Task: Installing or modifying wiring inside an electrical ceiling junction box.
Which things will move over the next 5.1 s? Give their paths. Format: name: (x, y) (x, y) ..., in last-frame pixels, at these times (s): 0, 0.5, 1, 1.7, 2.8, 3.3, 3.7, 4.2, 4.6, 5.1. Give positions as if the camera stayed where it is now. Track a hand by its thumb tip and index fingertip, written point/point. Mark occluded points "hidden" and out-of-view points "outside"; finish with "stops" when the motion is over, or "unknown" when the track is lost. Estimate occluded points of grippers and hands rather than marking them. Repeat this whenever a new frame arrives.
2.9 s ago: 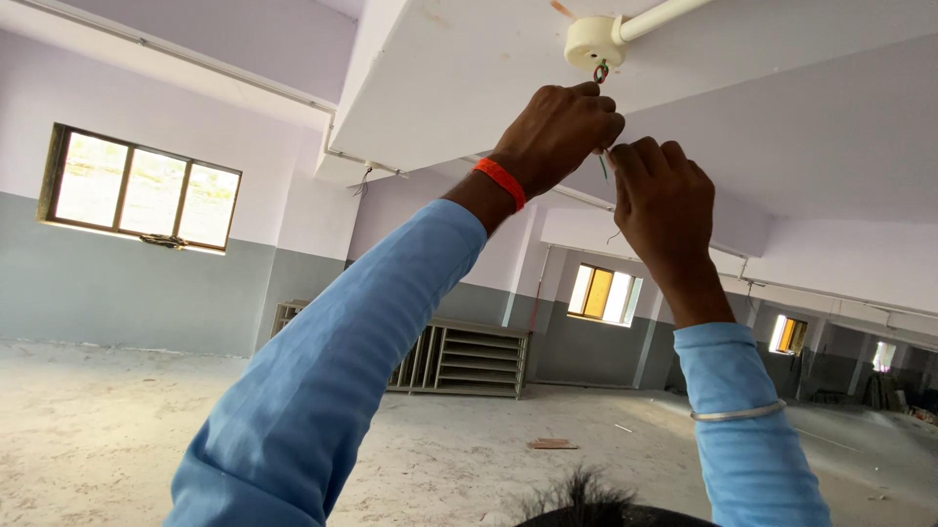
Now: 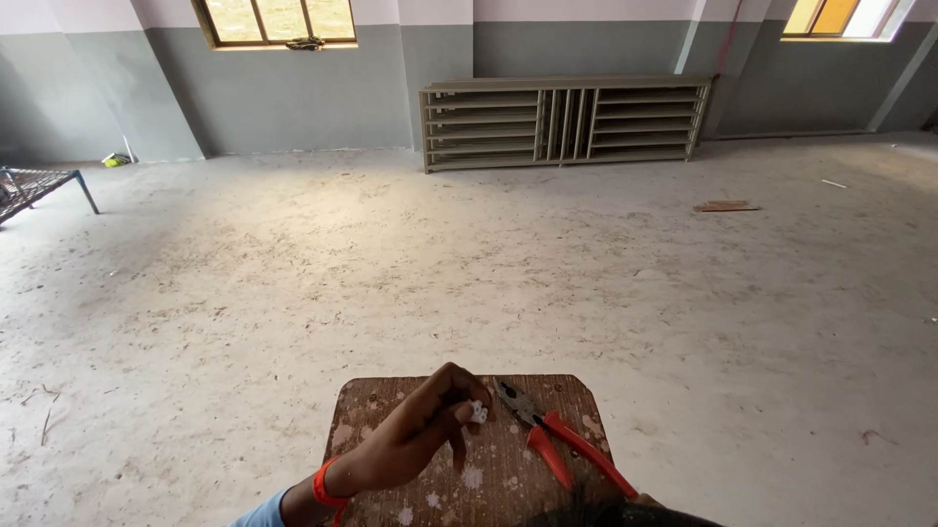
small white wire connector: (478, 413) (461, 400) (456, 365) hidden (537, 47) outside outside outside outside outside
left hand: (462, 403)/(484, 401) (454, 390)/(471, 398) (451, 352)/(466, 359) (443, 329)/(449, 317) (537, 40)/(546, 32) outside outside outside outside outside

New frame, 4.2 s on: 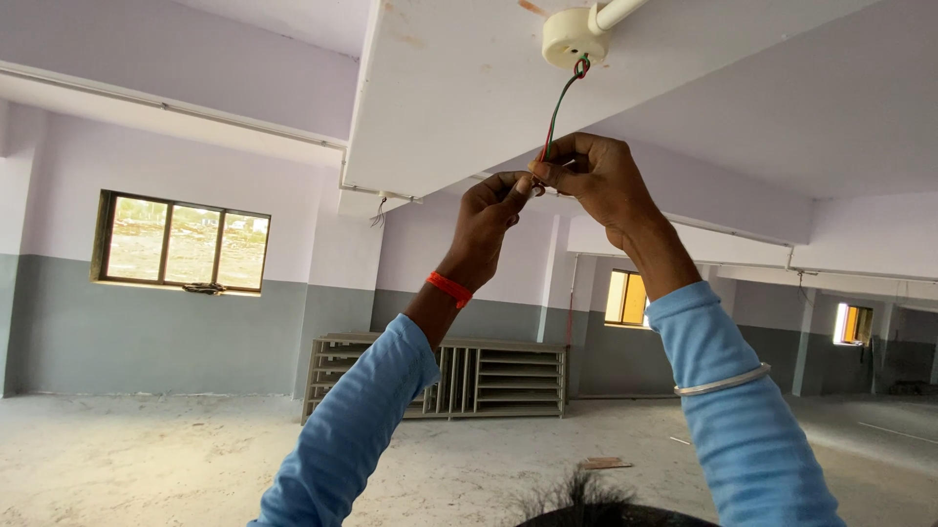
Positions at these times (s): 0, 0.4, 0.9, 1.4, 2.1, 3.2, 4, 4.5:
left hand: (529, 180)/(538, 185) (536, 177)/(543, 188) (541, 176)/(551, 186) (540, 178)/(553, 182) (551, 190)/(554, 182) (553, 188)/(557, 184) (554, 206)/(548, 194) (549, 207)/(542, 193)
right hand: (535, 167)/(539, 163) (540, 173)/(543, 166) (546, 170)/(549, 166) (553, 171)/(555, 168) (556, 173)/(563, 166) (553, 176)/(561, 175) (553, 186)/(560, 188) (567, 188)/(562, 190)

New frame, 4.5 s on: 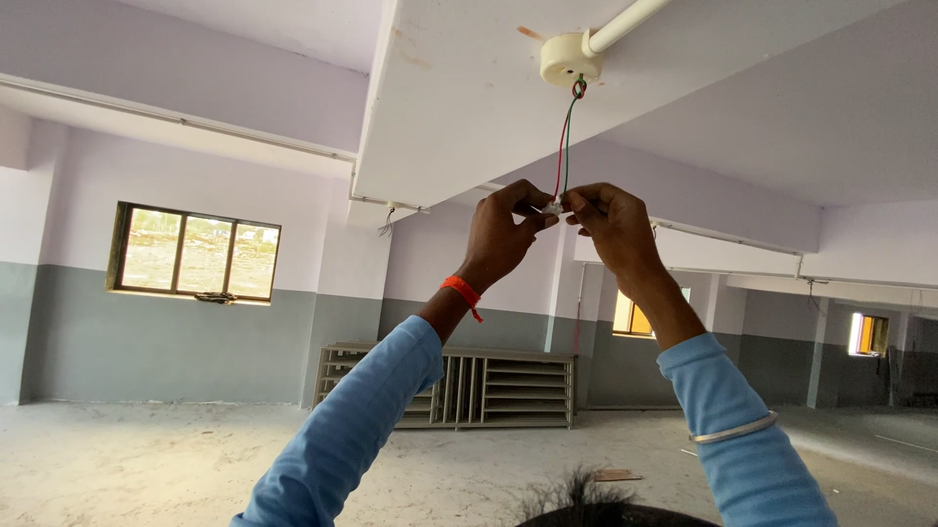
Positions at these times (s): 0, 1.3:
right hand: (570, 198)/(565, 201) (569, 218)/(575, 203)

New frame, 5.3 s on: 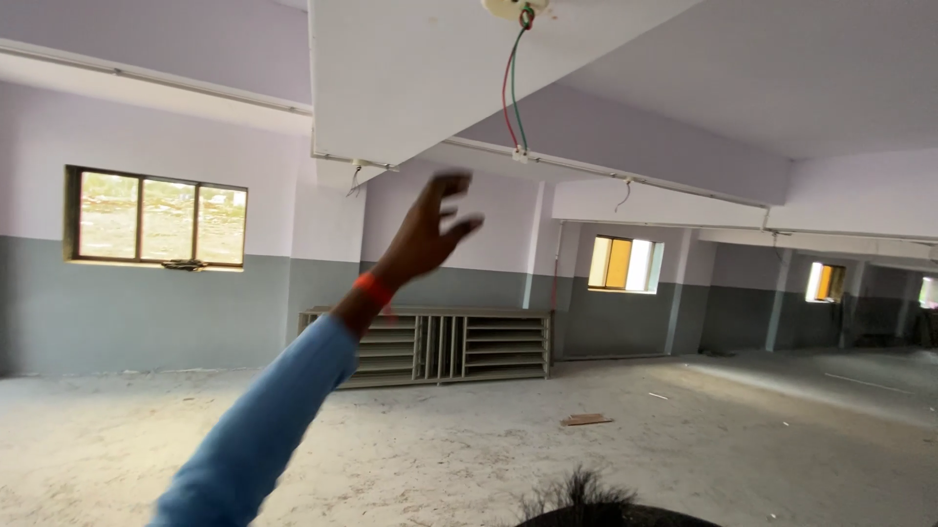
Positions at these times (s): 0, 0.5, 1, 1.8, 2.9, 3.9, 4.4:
red and green wires: (511, 85) (476, 109) (502, 102) (548, 90) (576, 62) (589, 92) (585, 97)
small white wire connector: (520, 155) (485, 154) hidden hidden hidden hidden hidden
left hand: (482, 222)/(469, 177) (480, 155)/(479, 150) (493, 215)/(497, 211) (437, 265)/(442, 255) (588, 127)/(606, 116) (605, 96)/(597, 104) (595, 106)/(589, 103)

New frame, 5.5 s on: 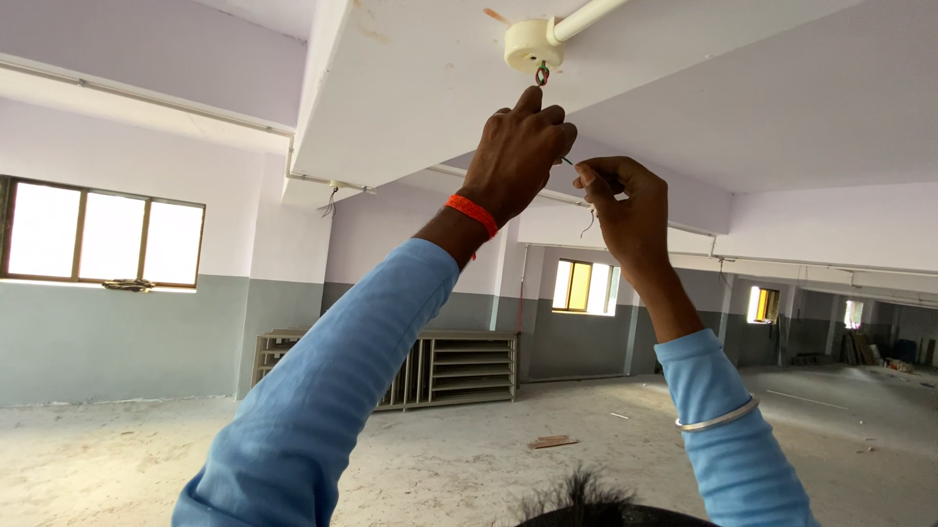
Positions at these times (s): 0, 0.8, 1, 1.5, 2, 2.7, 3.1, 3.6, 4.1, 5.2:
red and green wires: (553, 141) (547, 134) (548, 133) (547, 129) (547, 126) (549, 125) (544, 127) (543, 124) (545, 130) (548, 133)
left hand: (559, 143)/(553, 152) (561, 150)/(557, 155) (552, 142)/(550, 152) (549, 143)/(551, 152) (559, 145)/(556, 148) (556, 141)/(560, 149) (545, 153)/(563, 128) (550, 156)/(537, 162) (557, 154)/(548, 156) (555, 155)/(547, 159)
right hand: (580, 170)/(577, 170) (580, 170)/(584, 163) (581, 163)/(583, 162) (583, 144)/(575, 162) (587, 139)/(575, 152) (598, 149)/(584, 165) (548, 178)/(549, 178) (565, 184)/(549, 204) (562, 171)/(575, 184) (574, 175)/(565, 189)

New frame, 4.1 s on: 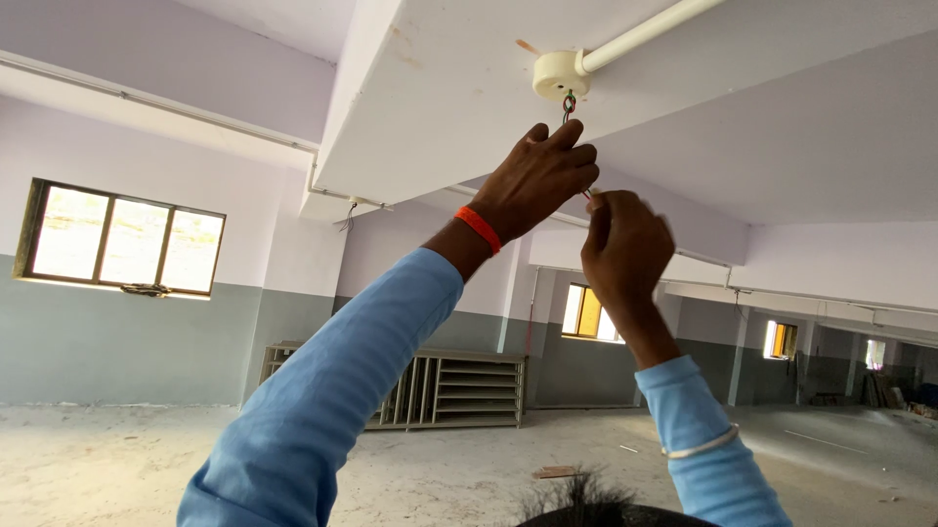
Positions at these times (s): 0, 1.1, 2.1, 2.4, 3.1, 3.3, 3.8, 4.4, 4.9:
red and green wires: (570, 158) (573, 161) (574, 163) (571, 161) (572, 158) (571, 157) (576, 157) (560, 171) (557, 142)
left hand: (581, 181)/(573, 183) (579, 182)/(571, 185) (583, 175)/(580, 182) (580, 176)/(580, 185) (582, 171)/(580, 184) (581, 171)/(578, 184) (579, 175)/(578, 181) (566, 153)/(564, 144) (491, 167)/(502, 155)
right hand: (585, 198)/(598, 211) (597, 203)/(587, 215) (602, 184)/(599, 196) (597, 183)/(595, 195) (600, 183)/(594, 193) (600, 184)/(593, 191) (608, 186)/(609, 196) (567, 157)/(572, 146) (568, 180)/(573, 181)

